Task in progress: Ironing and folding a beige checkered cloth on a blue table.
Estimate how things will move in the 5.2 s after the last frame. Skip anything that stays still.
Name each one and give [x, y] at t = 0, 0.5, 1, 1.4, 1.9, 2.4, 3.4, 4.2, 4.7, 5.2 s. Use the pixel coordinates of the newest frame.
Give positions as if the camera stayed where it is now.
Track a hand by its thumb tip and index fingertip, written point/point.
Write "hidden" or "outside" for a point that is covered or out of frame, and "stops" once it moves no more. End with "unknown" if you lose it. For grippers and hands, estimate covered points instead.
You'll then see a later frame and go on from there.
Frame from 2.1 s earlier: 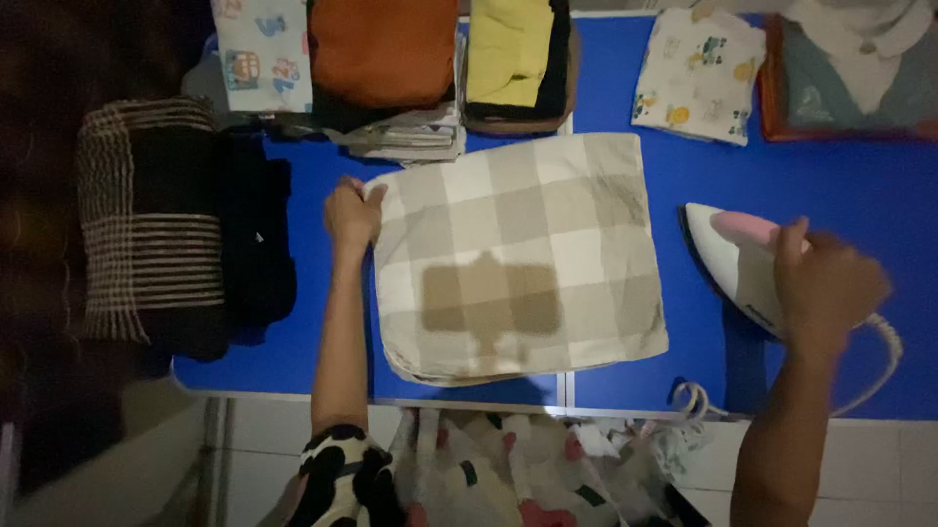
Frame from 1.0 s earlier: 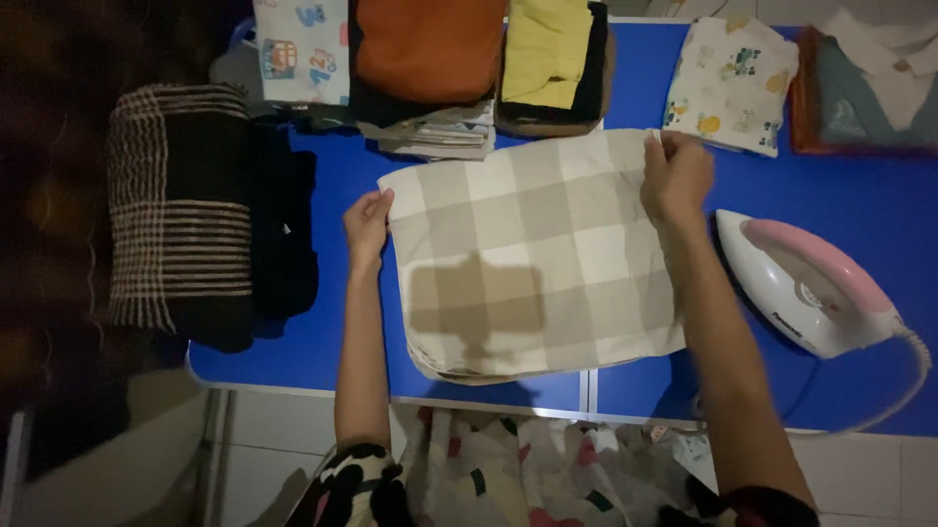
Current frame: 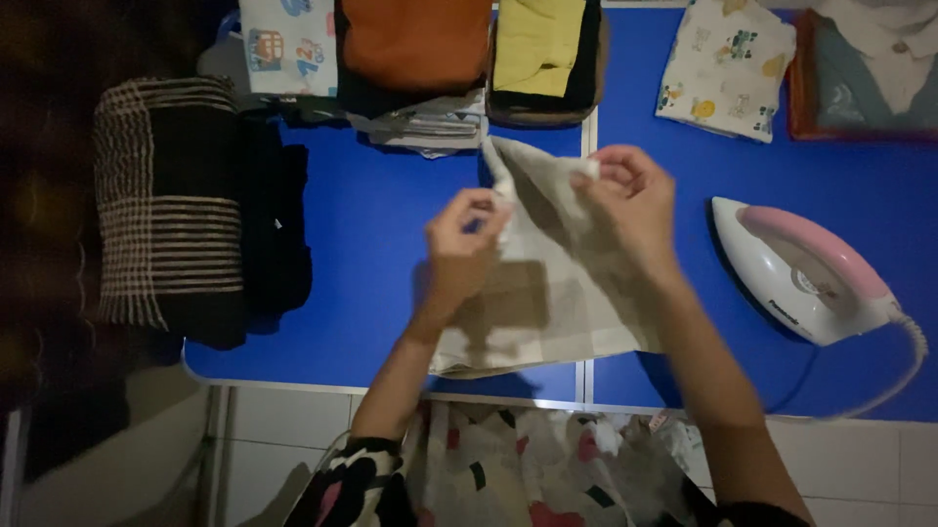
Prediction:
beige checkered cloth: [542, 271] [554, 289] [552, 291] [534, 276] [576, 211] [814, 113] [536, 243] stops
left hand: [505, 209]/[495, 199] [544, 211]/[531, 205] [525, 215]/[533, 202] [471, 206]/[452, 156] [479, 121]/[482, 104] [601, 69]/[612, 39] [551, 268]/[550, 233] [559, 305]/[521, 217] [632, 288]/[638, 252] [565, 226]/[558, 211]
right hand: [573, 180]/[584, 163] [556, 201]/[565, 192] [550, 221]/[555, 188] [563, 225]/[557, 193] [722, 180]/[738, 110] outside [650, 236]/[672, 231] [648, 231]/[689, 207] [686, 244]/[679, 226] [631, 287]/[626, 259]

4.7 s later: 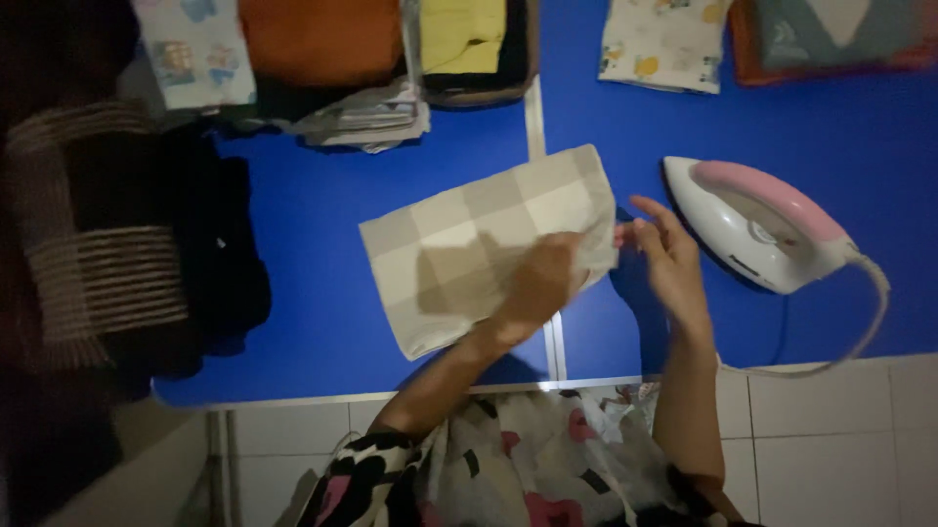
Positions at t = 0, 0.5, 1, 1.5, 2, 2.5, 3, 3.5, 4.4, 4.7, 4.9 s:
beige checkered cloth: [488, 249] [487, 250] [495, 253] [497, 252] [501, 251] [502, 266] stops
left hand: [589, 275]/[589, 239] [516, 222]/[507, 208] [587, 271]/[599, 244] [558, 299]/[552, 282] [531, 319]/[533, 305] [549, 354]/[557, 287] [479, 273]/[441, 230] [381, 234]/[369, 237] [385, 226]/[381, 232] stops
right hand: [637, 223]/[630, 206] [584, 276]/[576, 249] [600, 282]/[609, 262] [643, 255]/[621, 251] [607, 263]/[631, 256] [571, 255]/[606, 207] [531, 225]/[545, 176] [532, 225]/[553, 184] [433, 322]/[418, 297] [431, 346]/[401, 332] [421, 370]/[387, 334]

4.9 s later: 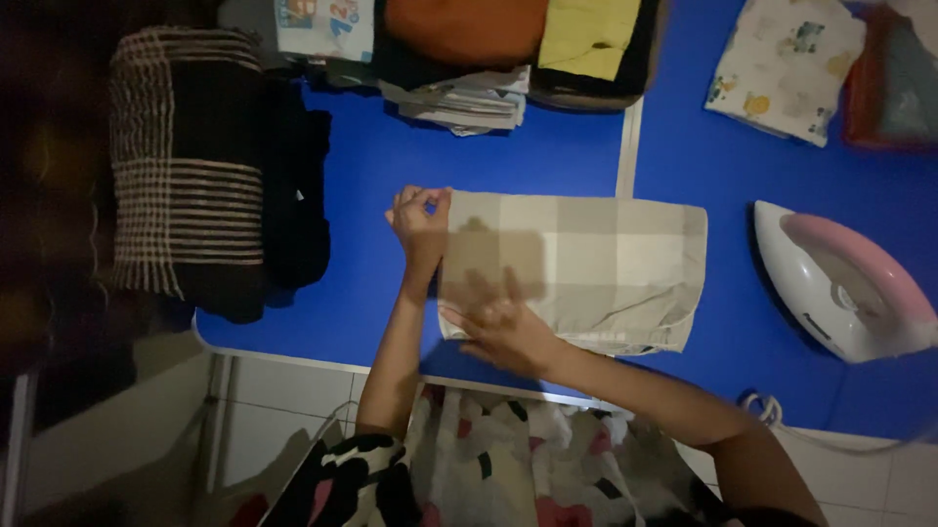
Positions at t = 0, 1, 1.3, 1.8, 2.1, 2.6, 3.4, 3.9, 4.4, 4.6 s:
white and pink iron: [844, 281] [844, 281] [828, 280] [878, 243] [722, 236] [671, 223] [653, 242] [656, 218] [631, 233] [624, 230]
left hand: [450, 191]/[444, 199] [571, 276]/[551, 219] [579, 273]/[560, 215] [483, 221]/[479, 191] [478, 174]/[462, 185] stops
right hand: [462, 351]/[439, 308] [720, 268]/[738, 243] [882, 259]/[890, 273] [937, 241]/[909, 262] [743, 201]/[752, 238] [685, 165]/[691, 198] [646, 204]/[659, 229] [662, 163]/[674, 192] [602, 217]/[627, 224] [608, 193]/[634, 213]

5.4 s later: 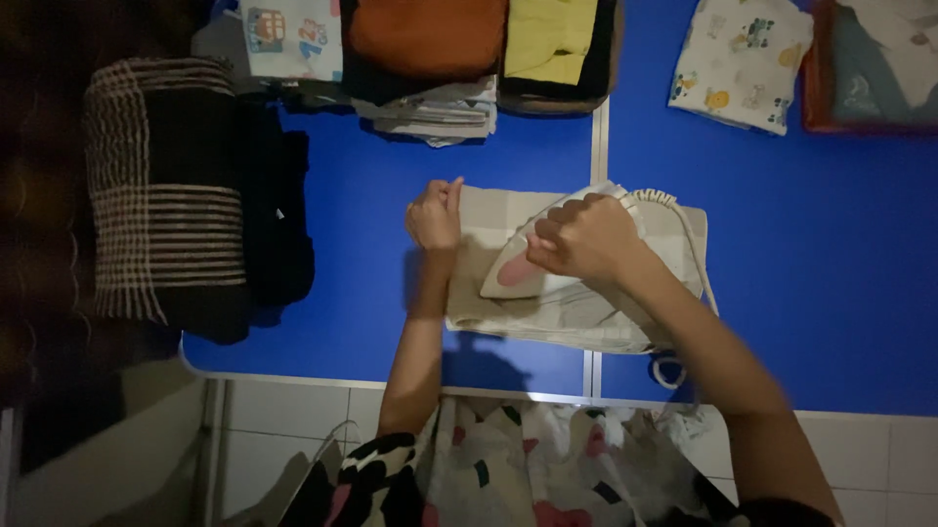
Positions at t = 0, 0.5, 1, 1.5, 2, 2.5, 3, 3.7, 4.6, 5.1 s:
white and pink iron: [563, 249] [541, 224] [549, 222] [608, 266] [608, 270] [570, 264] [524, 226] [492, 203] stops
left hand: [460, 179]/[447, 191] [466, 278]/[448, 280] [456, 291]/[446, 309] [438, 289]/[431, 307] [437, 283]/[411, 268] [430, 236]/[414, 231] [424, 236]/[412, 237] [439, 256]/[421, 247] [434, 263]/[430, 274] [435, 290]/[430, 297]
right hand: [529, 239]/[558, 241] [515, 184]/[546, 204] [512, 200]/[562, 200] [574, 249]/[621, 249] [573, 274]/[616, 264] [533, 274]/[569, 263] [476, 214]/[535, 213] [442, 181]/[492, 177] [446, 180]/[490, 180] [441, 191]/[491, 182]

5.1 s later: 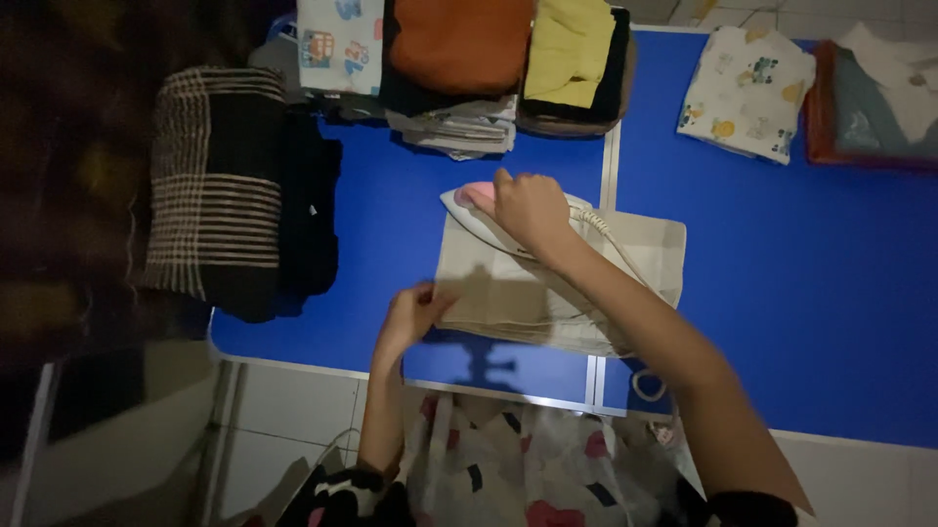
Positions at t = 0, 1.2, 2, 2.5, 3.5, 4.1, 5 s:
white and pink iron: [513, 218] [511, 218] [516, 214] [521, 213] [658, 224] [652, 221] [633, 239]
left hand: [451, 294]/[446, 301] [453, 249]/[439, 257] [455, 245]/[443, 256] [455, 245]/[439, 258] [495, 210]/[486, 220] stops
right hand: [464, 198]/[510, 194] [463, 202]/[509, 190] [467, 217]/[506, 196] [478, 204]/[519, 191] [632, 200]/[682, 208] [625, 200]/[675, 204] [603, 255]/[649, 237]

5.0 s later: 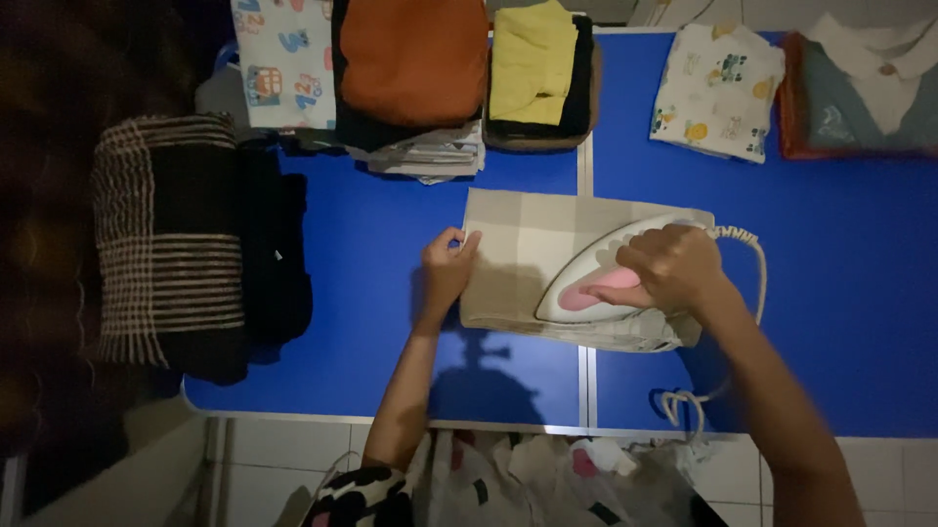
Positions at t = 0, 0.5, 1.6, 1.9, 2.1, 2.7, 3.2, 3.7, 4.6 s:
white and pink iron: [623, 271] [609, 254] [552, 245] [549, 241] [548, 238] [544, 196] [529, 196] [527, 216] [636, 251]
left hand: [478, 234]/[469, 245] [478, 236]/[467, 248] [456, 250]/[439, 250] [455, 283]/[441, 279] [449, 281]/[443, 279] [450, 282]/[441, 279] [455, 284]/[446, 282] [455, 290]/[445, 288] [457, 300]/[450, 291]
right hand: [593, 290]/[639, 267] [585, 243]/[615, 225] [523, 219]/[559, 228] [517, 239]/[554, 238] [519, 206]/[560, 219] [523, 145]/[554, 167] [504, 150]/[534, 171] [499, 181]/[528, 193] [635, 205]/[655, 223]

